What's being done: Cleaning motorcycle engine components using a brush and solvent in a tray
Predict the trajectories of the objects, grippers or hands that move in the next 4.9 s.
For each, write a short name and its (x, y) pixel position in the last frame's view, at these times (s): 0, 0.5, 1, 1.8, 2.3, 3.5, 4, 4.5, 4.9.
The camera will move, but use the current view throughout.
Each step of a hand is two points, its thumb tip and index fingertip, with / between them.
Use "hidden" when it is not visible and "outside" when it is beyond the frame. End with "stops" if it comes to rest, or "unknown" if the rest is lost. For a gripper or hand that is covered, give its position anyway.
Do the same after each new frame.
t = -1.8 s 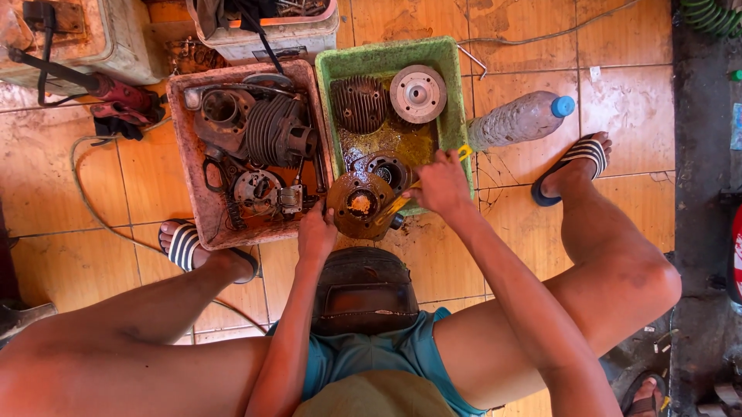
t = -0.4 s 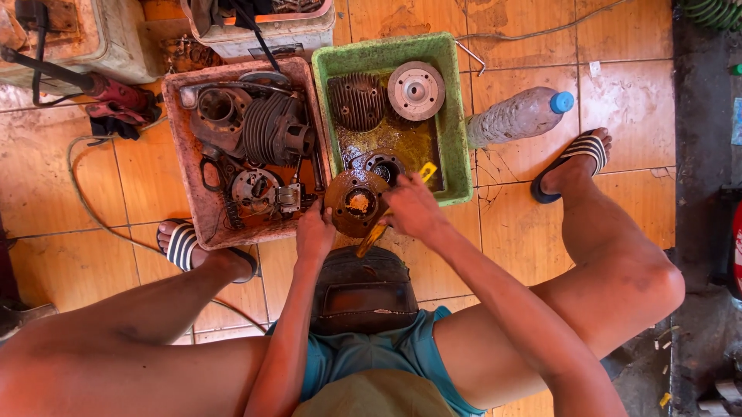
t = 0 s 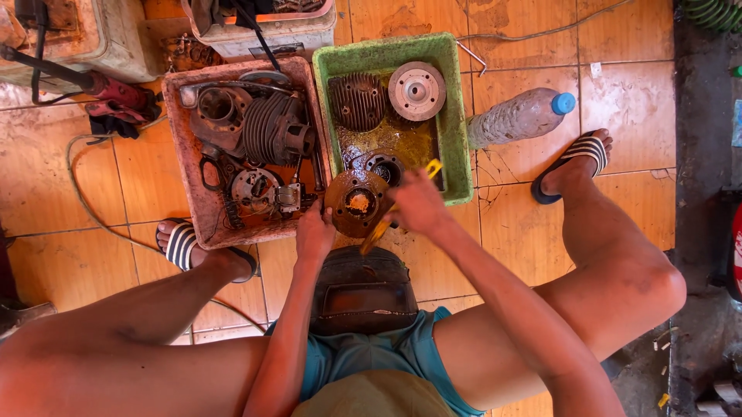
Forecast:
yellow-handled brush: (401, 207) (420, 183) (427, 186) (424, 214) (448, 216) (405, 222) (422, 211) (420, 215) (405, 224)
left hand: (332, 209)/(322, 202) (330, 208)/(320, 199) (334, 210)/(323, 199) (335, 216)/(325, 201) (334, 207)/(326, 186) (351, 224)/(377, 169) (341, 226)/(375, 171) (341, 223)/(377, 169) (351, 239)/(374, 172)
right hand: (387, 222)/(396, 205) (410, 195)/(418, 178) (412, 197)/(426, 180) (413, 217)/(421, 210) (432, 225)/(443, 210) (394, 227)/(405, 217) (409, 217)/(423, 209) (407, 222)/(423, 217) (389, 231)/(405, 224)

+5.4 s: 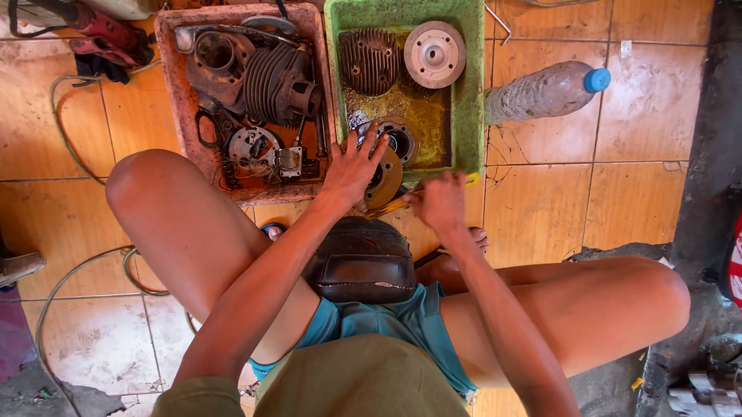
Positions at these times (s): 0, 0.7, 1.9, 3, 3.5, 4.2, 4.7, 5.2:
yellow-handled brush: (421, 196) (408, 199) (428, 182) (411, 207) (415, 216) (416, 215) (415, 208) (416, 214)
left hand: (354, 210)/(384, 139) (355, 210)/(384, 141) (350, 207)/(383, 143) (368, 212)/(390, 141) stops
right hand: (409, 201)/(422, 195) (394, 206)/(411, 199) (417, 189)/(432, 179) (409, 199)/(416, 193) (413, 208)/(422, 200) (415, 207)/(420, 205) (410, 198)/(416, 196) (412, 201)/(418, 199)

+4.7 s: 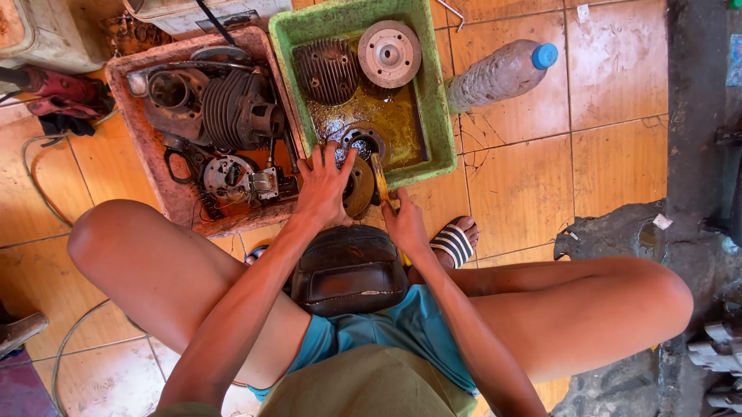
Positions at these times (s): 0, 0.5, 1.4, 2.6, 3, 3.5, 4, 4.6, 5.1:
yellow-handled brush: (390, 210) (392, 215) (397, 220) (390, 161) (383, 172) (394, 147) (387, 158) (392, 141) (386, 143)
right hand: (382, 202)/(389, 198) (385, 204)/(393, 200) (390, 207)/(392, 208) (382, 175)/(385, 159) (380, 183)/(378, 168) (395, 151)/(392, 140) (389, 163)/(384, 157) (402, 144)/(389, 136) (384, 147)/(379, 142)

